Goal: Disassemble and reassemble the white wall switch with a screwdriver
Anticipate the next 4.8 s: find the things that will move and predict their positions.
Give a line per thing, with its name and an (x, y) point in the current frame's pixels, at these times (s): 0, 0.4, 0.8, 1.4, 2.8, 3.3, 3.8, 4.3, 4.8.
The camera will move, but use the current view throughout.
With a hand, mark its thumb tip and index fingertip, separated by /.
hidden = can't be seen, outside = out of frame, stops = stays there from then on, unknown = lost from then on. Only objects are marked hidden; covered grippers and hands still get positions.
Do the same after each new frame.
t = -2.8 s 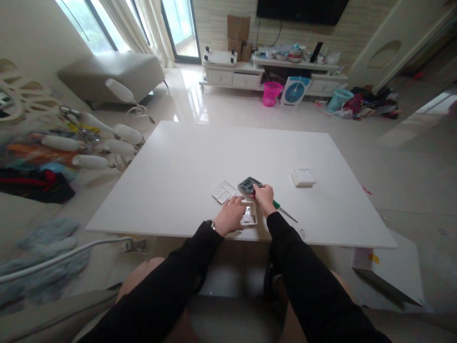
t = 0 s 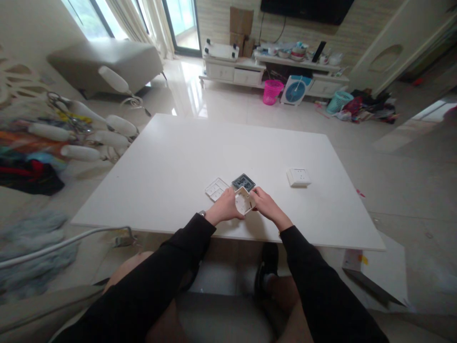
white switch back box: (243, 200) (245, 192) (243, 194) (248, 196) (241, 199) (240, 199) (223, 174) (216, 165) (215, 181)
small metal screw: hidden hidden hidden (242, 200) hidden hidden (210, 220) hidden hidden
left hand: (244, 218)/(242, 195) (245, 210)/(239, 191) (246, 209)/(236, 191) (240, 205)/(253, 182) (240, 209)/(235, 198) (236, 215)/(234, 196) (229, 184)/(214, 177) (223, 176)/(207, 167) (219, 192)/(208, 176)
right hand: (250, 191)/(249, 196) (256, 185)/(249, 191) (256, 184)/(250, 192) (249, 190)/(244, 187) (246, 192)/(235, 191) (247, 190)/(238, 192) (246, 193)/(246, 192) (198, 225)/(192, 222) (218, 213)/(216, 213)

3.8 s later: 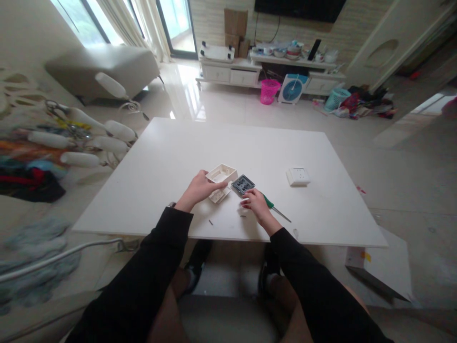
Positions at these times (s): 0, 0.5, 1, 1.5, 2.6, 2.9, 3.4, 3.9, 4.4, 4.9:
dark gray switch module: (243, 185) (243, 185) (243, 185) (243, 185) (243, 185) (243, 185) (242, 186) (247, 189) (245, 195) (241, 183)
white switch back box: (221, 176) (215, 168) (215, 183) (226, 205) (239, 216) stops
left hand: (228, 186)/(213, 179) (222, 178)/(206, 170) (219, 194)/(207, 178) (220, 219)/(222, 198) (228, 235)/(233, 206) (228, 223)/(227, 198) (229, 202)/(227, 198) (229, 200)/(228, 197) (237, 183)/(239, 182) (237, 181)/(231, 180)
right hand: (246, 194)/(246, 193) (199, 228)/(193, 225) (219, 215)/(216, 215) (250, 209)/(248, 211) (259, 208)/(255, 209) (259, 206)/(255, 206) (245, 195)/(246, 188) (250, 192)/(251, 193) (253, 186)/(256, 180) (256, 183)/(257, 183)

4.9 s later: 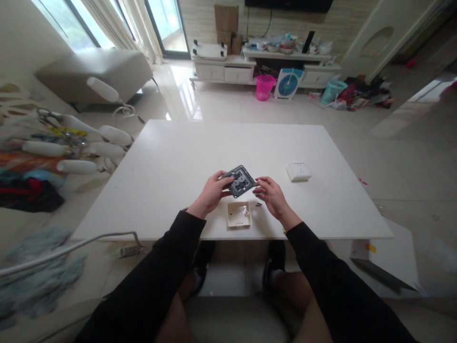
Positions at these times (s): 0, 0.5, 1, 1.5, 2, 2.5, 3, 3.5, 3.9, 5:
dark gray switch module: (240, 181) (225, 174) (222, 172) (224, 172) (226, 175) (240, 186) (246, 189) stops
white switch back box: (239, 214) (239, 214) (238, 215) (240, 225) (236, 209) (240, 213) stops
left hand: (236, 179)/(230, 179) (220, 175)/(224, 166) (215, 166)/(220, 164) (218, 166)/(223, 165) (221, 168)/(223, 167) (240, 177)/(238, 177) (246, 182)/(244, 180) stops
right hand: (256, 180)/(257, 180) (258, 195)/(254, 194) (244, 211)/(238, 212) (247, 217)/(239, 220) (249, 211)/(246, 213) (253, 179)/(251, 186) (251, 183)/(253, 183) stops

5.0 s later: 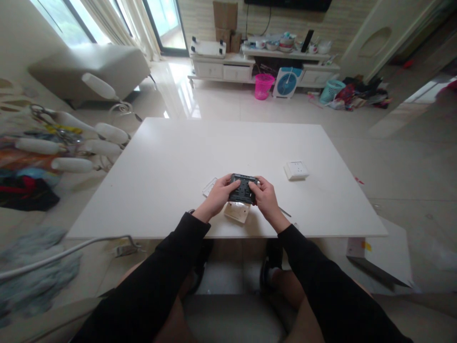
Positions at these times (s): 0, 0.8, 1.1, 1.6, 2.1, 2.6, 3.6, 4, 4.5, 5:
dark gray switch module: (243, 189) (247, 180) (245, 174) (238, 180) (241, 189) (241, 191) (241, 190) (246, 186) (245, 186) (242, 187)
left hand: (244, 182)/(242, 181) (242, 180)/(240, 177) (243, 181)/(236, 178) (238, 180)/(235, 174) (240, 187)/(241, 179) (237, 186)/(241, 180) (237, 187)/(242, 179) (235, 183)/(236, 175) (240, 186)/(237, 183) (238, 189)/(234, 185)

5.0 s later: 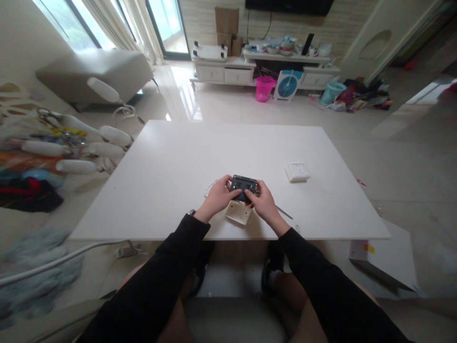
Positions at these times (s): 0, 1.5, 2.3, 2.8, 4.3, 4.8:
dark gray switch module: (243, 189) (251, 195) (241, 209) stops
white switch back box: (239, 212) (238, 214) (239, 220) stops
green-handled screwdriver: (281, 211) (281, 211) (281, 211) (281, 211) (281, 211) (270, 200)
left hand: (239, 191)/(235, 187) (226, 224)/(235, 199) (234, 221)/(238, 206) (234, 220)/(237, 209) (230, 218)/(235, 208) (235, 220)/(236, 209)
right hand: (244, 190)/(249, 185) (255, 190)/(256, 191) (248, 198)/(248, 197) (250, 197)/(250, 195) (252, 204)/(252, 195) (268, 200)/(264, 198)

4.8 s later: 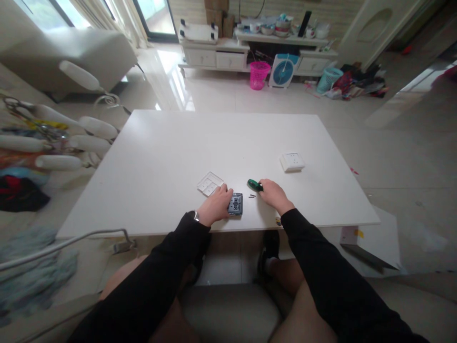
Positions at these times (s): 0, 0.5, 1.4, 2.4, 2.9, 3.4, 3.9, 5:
green-handled screwdriver: (264, 191) (255, 174) (261, 169) (257, 170) (255, 171) (252, 175) (254, 175) (252, 182)
small metal screw: (252, 194) (252, 194) (251, 185) (235, 190) (235, 192) (237, 194) (240, 196) (242, 200)
left hand: (229, 212)/(230, 201) (227, 214)/(231, 200) (235, 207)/(232, 192) (237, 191)/(234, 197) (239, 192)/(231, 198) (241, 194)/(235, 200) (239, 210)/(239, 191) (236, 212)/(237, 201)
right hand: (263, 191)/(259, 189) (256, 172)/(257, 166) (261, 167)/(266, 161) (262, 163)/(267, 161) (260, 165)/(265, 161) (252, 169)/(262, 164) (253, 169)/(263, 164) (250, 178)/(259, 170)

